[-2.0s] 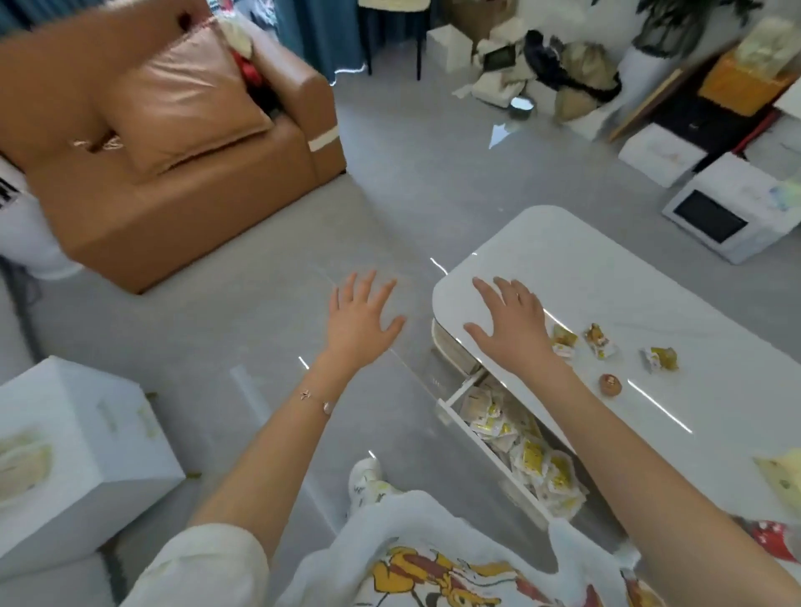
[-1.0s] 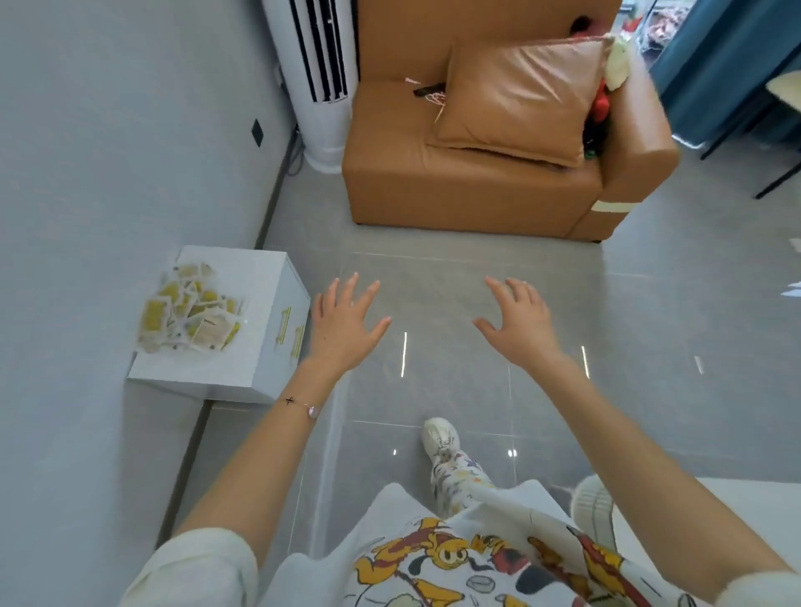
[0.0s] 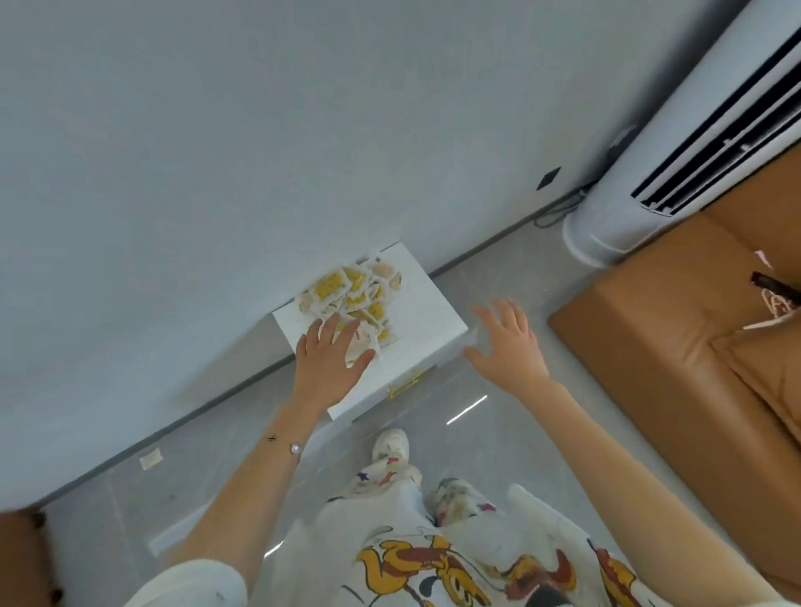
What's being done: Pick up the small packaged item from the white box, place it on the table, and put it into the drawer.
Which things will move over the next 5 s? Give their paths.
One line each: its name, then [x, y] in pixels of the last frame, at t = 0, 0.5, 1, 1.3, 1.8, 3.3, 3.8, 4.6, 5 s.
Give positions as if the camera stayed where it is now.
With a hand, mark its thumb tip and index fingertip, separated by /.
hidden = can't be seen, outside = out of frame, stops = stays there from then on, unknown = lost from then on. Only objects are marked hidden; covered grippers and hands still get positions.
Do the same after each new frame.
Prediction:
bunch of yellow-and-white packets: [328, 287] [328, 287] [328, 287] [329, 289] [322, 291] [209, 478] outside outside outside
bunch of white printed packets: [384, 272] [384, 272] [384, 272] [384, 271] [403, 265] [239, 383] outside outside outside
left hand: [368, 349]/[354, 319] [349, 300]/[336, 299] [325, 300]/[308, 312] [329, 297]/[317, 314] [318, 301]/[313, 308] [202, 504]/[175, 520] outside outside outside
right hand: [466, 345]/[476, 302] [401, 293]/[404, 270] [386, 272]/[401, 259] [387, 276]/[393, 278] [409, 268]/[413, 266] [250, 374]/[247, 361] outside outside outside

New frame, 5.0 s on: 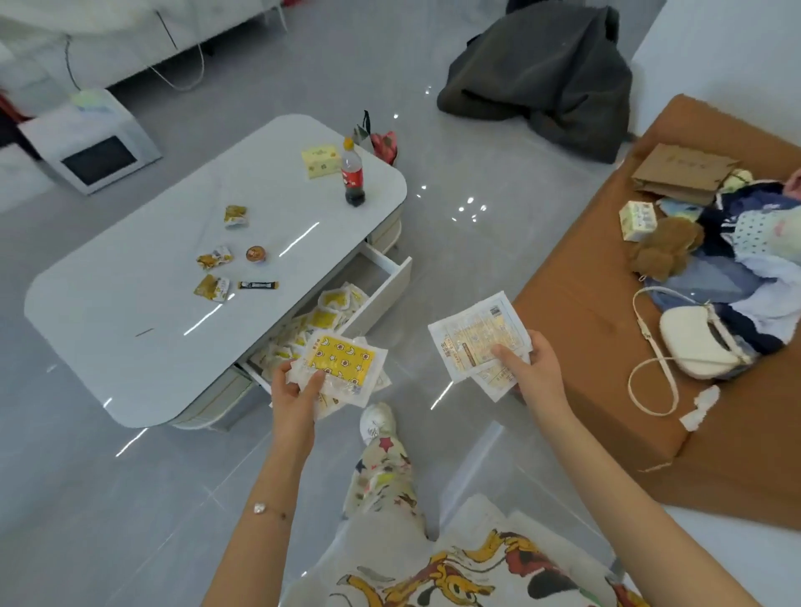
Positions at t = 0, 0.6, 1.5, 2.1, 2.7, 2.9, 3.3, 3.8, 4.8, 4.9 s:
bunch of yellow-and-white packets: [340, 365] [284, 300] [307, 338] [308, 340] [308, 340] [308, 340] hidden hidden hidden hidden
bunch of white printed packets: [479, 342] [353, 249] [330, 305] [327, 304] [327, 304] hidden hidden hidden hidden hidden
left hand: [322, 372]/[301, 361] [270, 304]/[256, 304] [303, 342]/[292, 347] [254, 291]/[223, 286] [174, 312]/[108, 321] [113, 431]/[26, 470] outside outside outside outside
right hand: [494, 347]/[506, 334] [364, 256]/[368, 246] [342, 307]/[339, 302] [294, 237]/[277, 223] [202, 252]/[157, 240] [140, 336]/[74, 341] outside outside outside outside

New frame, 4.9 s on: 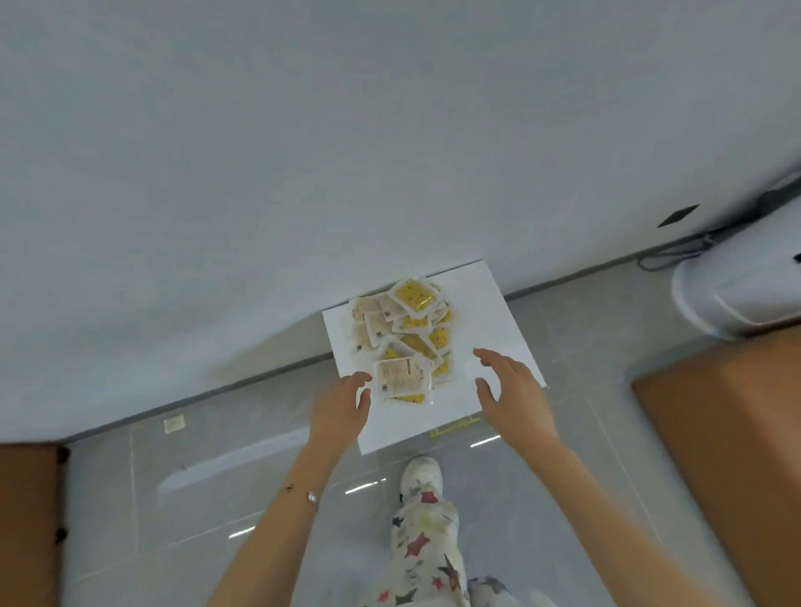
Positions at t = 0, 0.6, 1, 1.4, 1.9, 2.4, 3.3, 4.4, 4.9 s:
bunch of white printed packets: [377, 329] [377, 329] [375, 327] [377, 326] [373, 334] [366, 342] [249, 498] outside hidden
bunch of yellow-and-white packets: [414, 295] [414, 297] [433, 289] [450, 299] [455, 302] [456, 298] [335, 371] outside outside
left hand: [364, 389]/[369, 378] [357, 330]/[356, 322] [385, 331]/[363, 332] [380, 335]/[366, 334] [355, 345]/[355, 344] [350, 359]/[349, 352] [224, 543]/[211, 543] unknown
right hand: [481, 380]/[476, 352] [416, 303]/[439, 289] [435, 300]/[449, 287] [453, 308]/[463, 293] [457, 311]/[467, 298] [460, 307]/[468, 294] [349, 376]/[343, 353] outside outside

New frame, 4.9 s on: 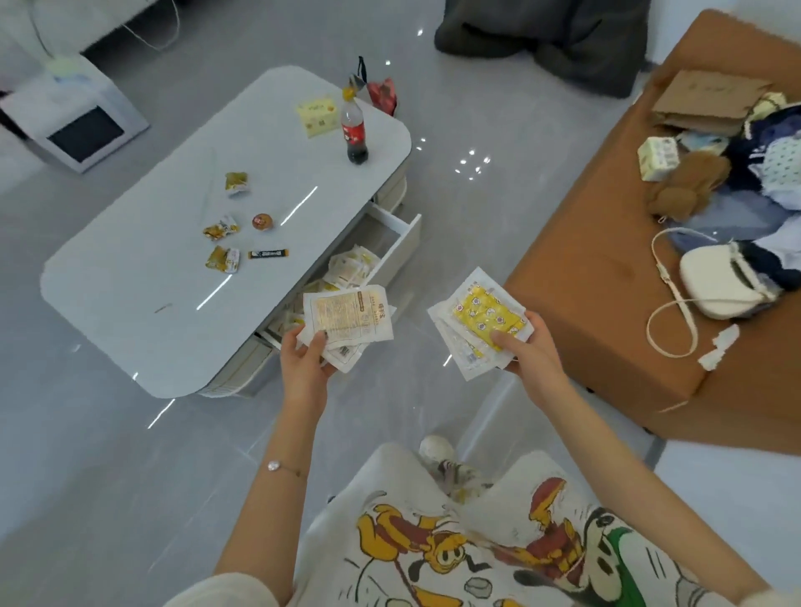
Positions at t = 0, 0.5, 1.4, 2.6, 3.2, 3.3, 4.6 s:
bunch of white printed packets: [347, 319] [315, 276] [309, 314] hidden hidden hidden hidden
bunch of yellow-and-white packets: [482, 320] [419, 242] [368, 260] [322, 200] hidden hidden hidden
left hand: [323, 335]/[313, 326] [298, 295]/[290, 290] [309, 327]/[301, 328] [268, 231]/[242, 232] [213, 264]/[173, 278] [200, 293]/[156, 313] outside
right hand: [490, 333]/[502, 313] [426, 243]/[436, 224] [371, 257]/[372, 245] [301, 183]/[275, 169] [230, 217]/[180, 212] [211, 248]/[156, 248] outside

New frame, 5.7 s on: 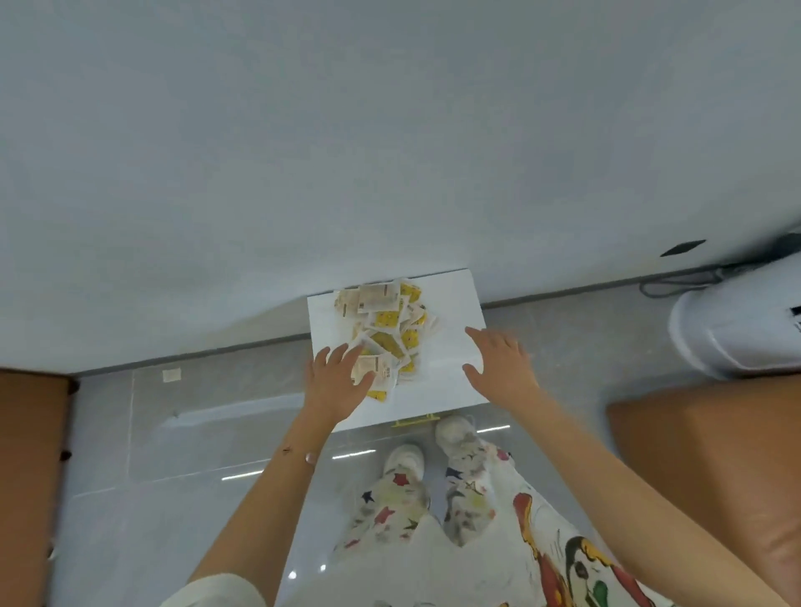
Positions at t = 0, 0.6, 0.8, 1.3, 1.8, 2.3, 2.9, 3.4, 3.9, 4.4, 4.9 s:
bunch of white printed packets: [370, 372] [370, 372] [369, 369] [363, 379] [363, 388] [349, 339] [201, 402] outside outside outside outside
bunch of yellow-and-white packets: hidden [425, 310] [424, 310] [444, 320] [446, 319] [435, 300] [311, 301] [14, 558] outside outside outside
left hand: [370, 366]/[359, 340] [373, 369]/[341, 353] [373, 371]/[338, 353] [364, 380]/[340, 372] [357, 390]/[349, 385] [342, 340]/[317, 335] [189, 407]/[138, 414] outside outside outside outside
right hand: [466, 359]/[471, 322] [431, 313]/[447, 298] [424, 317]/[435, 305] [460, 330]/[461, 327] [446, 322]/[465, 316] [446, 299]/[452, 284] [325, 297]/[326, 268] [23, 546]/[18, 507] outside outside outside

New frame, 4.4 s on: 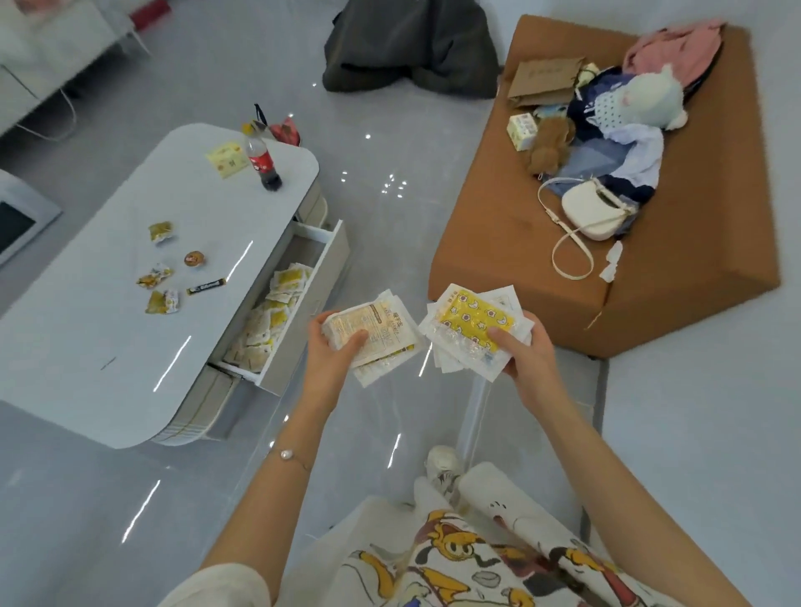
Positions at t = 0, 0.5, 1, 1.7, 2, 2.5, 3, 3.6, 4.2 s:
bunch of white printed packets: [374, 335] [273, 295] [219, 264] [264, 320] [262, 311] [220, 261] hidden hidden hidden
bunch of yellow-and-white packets: [476, 327] [358, 230] [283, 212] [291, 272] [289, 272] [268, 245] [268, 245] hidden hidden
left hand: [365, 335]/[340, 317] [265, 295]/[239, 301] [215, 272]/[198, 281] [261, 321]/[250, 339] [262, 317]/[248, 325] [196, 273]/[180, 280] [123, 264]/[78, 275] [105, 602]/outside outside
right hand: [488, 331]/[500, 313] [368, 229]/[371, 214] [289, 207]/[288, 198] [296, 271]/[292, 268] [294, 269]/[296, 266] [243, 212]/[232, 205] [132, 200]/[94, 195] [20, 510]/outside outside

